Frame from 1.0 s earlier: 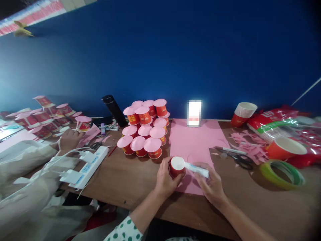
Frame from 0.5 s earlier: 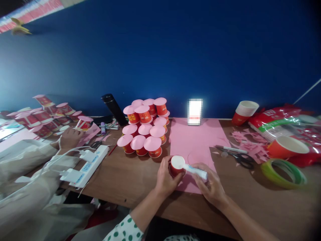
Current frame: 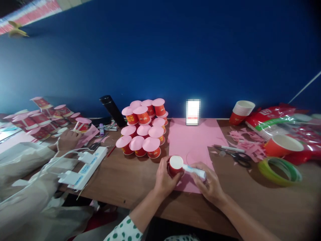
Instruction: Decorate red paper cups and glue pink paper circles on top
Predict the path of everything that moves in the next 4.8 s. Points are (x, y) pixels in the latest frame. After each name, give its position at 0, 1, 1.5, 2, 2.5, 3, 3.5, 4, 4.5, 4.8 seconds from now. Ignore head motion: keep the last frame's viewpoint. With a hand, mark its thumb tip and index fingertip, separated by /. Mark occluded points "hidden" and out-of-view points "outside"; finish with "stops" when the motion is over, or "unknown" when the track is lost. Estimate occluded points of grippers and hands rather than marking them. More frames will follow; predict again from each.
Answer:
white glue stick: (194, 171) (200, 180) (193, 182) (195, 186) (193, 186) (193, 193) (195, 194) (196, 194) (203, 163) (197, 160)
left hand: (181, 171)/(173, 158) (197, 188)/(195, 175) (191, 181)/(193, 183) (197, 186)/(199, 190) (195, 184)/(195, 190) (199, 191)/(185, 198) (200, 192)/(190, 200) (203, 194)/(195, 197) (177, 175)/(169, 156) (178, 173)/(171, 157)
right hand: (194, 174)/(191, 168) (202, 183)/(199, 178) (206, 194)/(203, 185) (206, 196)/(201, 191) (203, 195)/(198, 199) (199, 205)/(193, 202) (199, 208)/(196, 222) (200, 205)/(197, 205) (205, 167)/(206, 163) (198, 161)/(200, 159)

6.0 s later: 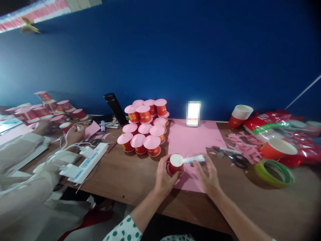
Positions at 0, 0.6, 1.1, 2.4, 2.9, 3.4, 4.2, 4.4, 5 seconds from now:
right hand: (195, 161)/(194, 157) (197, 163)/(197, 159) (195, 168)/(195, 164) (196, 164)/(197, 160) (197, 162)/(197, 159) (195, 165)/(196, 160) stops

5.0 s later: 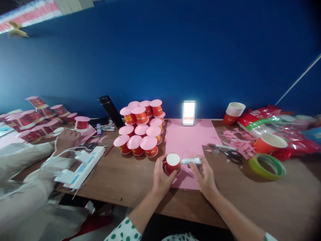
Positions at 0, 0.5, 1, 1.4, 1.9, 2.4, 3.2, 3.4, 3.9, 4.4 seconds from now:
white glue stick: (191, 161) (192, 159) (193, 158) (205, 153) (223, 141) (221, 140) (223, 143) stops
pink paper circle: (188, 166) (188, 166) (188, 166) (188, 166) (188, 166) (188, 166) (196, 152) (195, 155) (204, 154) (188, 186)
left hand: (174, 170)/(168, 156) (174, 170)/(168, 156) (175, 169)/(168, 156) (177, 168)/(168, 156) (176, 169)/(167, 156) (176, 169)/(167, 156) (174, 169)/(167, 154) (174, 170)/(168, 155) (169, 175)/(166, 165) (184, 186)/(185, 186)
right hand: (191, 163)/(192, 160) (191, 161)/(192, 158) (195, 159)/(195, 156) (204, 154)/(204, 148) (226, 142)/(224, 139) (225, 141)/(224, 140) (197, 154)/(196, 147) (198, 155)/(196, 151) (203, 157)/(202, 150) (194, 193)/(189, 177)

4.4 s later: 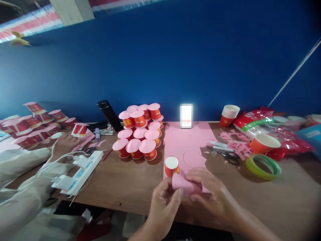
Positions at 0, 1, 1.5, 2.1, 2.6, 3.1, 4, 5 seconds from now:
pink paper circle: (185, 185) (177, 163) (181, 165) (180, 165) (179, 164) (178, 164) (177, 164) (176, 164)
left hand: (182, 187)/(183, 187) (165, 155)/(159, 151) (169, 154)/(162, 151) (169, 155)/(163, 153) (171, 158)/(164, 155) (172, 160)/(166, 157) (167, 161)/(166, 161) (172, 165)/(160, 154)
right hand: (192, 194)/(187, 178) (177, 153)/(178, 151) (176, 154)/(178, 151) (176, 155)/(178, 153) (176, 156)/(177, 154) (177, 155)/(178, 153) (175, 163)/(177, 154) (177, 160)/(177, 154)

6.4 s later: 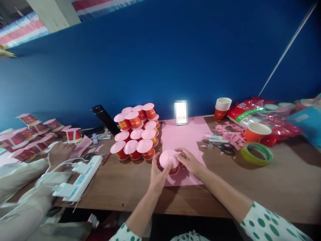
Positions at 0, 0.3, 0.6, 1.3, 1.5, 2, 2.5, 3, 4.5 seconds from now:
red paper cup: (173, 168) (173, 168) (173, 168) (173, 168) (173, 168) (173, 168) (173, 168) (172, 168) (179, 157)
pink paper circle: (169, 159) (169, 159) (169, 159) (169, 159) (169, 159) (169, 159) (169, 159) (169, 159) (179, 150)
left hand: (171, 161)/(160, 153) (171, 161)/(160, 153) (171, 161)/(160, 153) (171, 161)/(160, 152) (171, 161)/(160, 153) (171, 161)/(160, 153) (171, 161)/(160, 153) (171, 162)/(160, 153) (164, 160)/(163, 158)
right hand: (175, 155)/(175, 151) (174, 157)/(174, 152) (173, 159)/(174, 152) (172, 160)/(174, 152) (172, 161)/(174, 153) (173, 159)/(174, 152) (176, 161)/(177, 150) (175, 175)/(174, 156) (182, 162)/(183, 151)

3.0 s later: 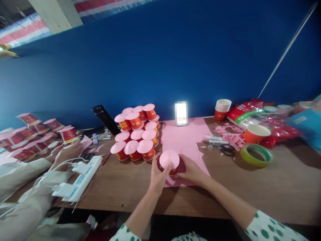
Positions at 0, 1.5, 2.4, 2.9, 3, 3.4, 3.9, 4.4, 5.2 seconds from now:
red paper cup: (173, 169) (180, 157) (179, 142) (157, 122) (154, 122) (147, 121) stops
pink paper circle: (170, 159) (180, 150) (178, 134) (156, 114) (153, 114) (145, 114) stops
left hand: (171, 162)/(160, 153) (164, 161)/(163, 158) (168, 167)/(170, 166) (168, 166)/(170, 167) (167, 167)/(170, 168) (168, 167)/(170, 168) (168, 168)/(170, 168) (168, 168)/(170, 168) (169, 166)/(171, 168)
right hand: (175, 175)/(174, 157) (182, 162)/(183, 151) (181, 146)/(183, 138) (158, 126)/(162, 120) (155, 125)/(159, 119) (148, 125)/(151, 119) (147, 126)/(151, 121) (147, 126)/(151, 120) (192, 138)/(191, 131)

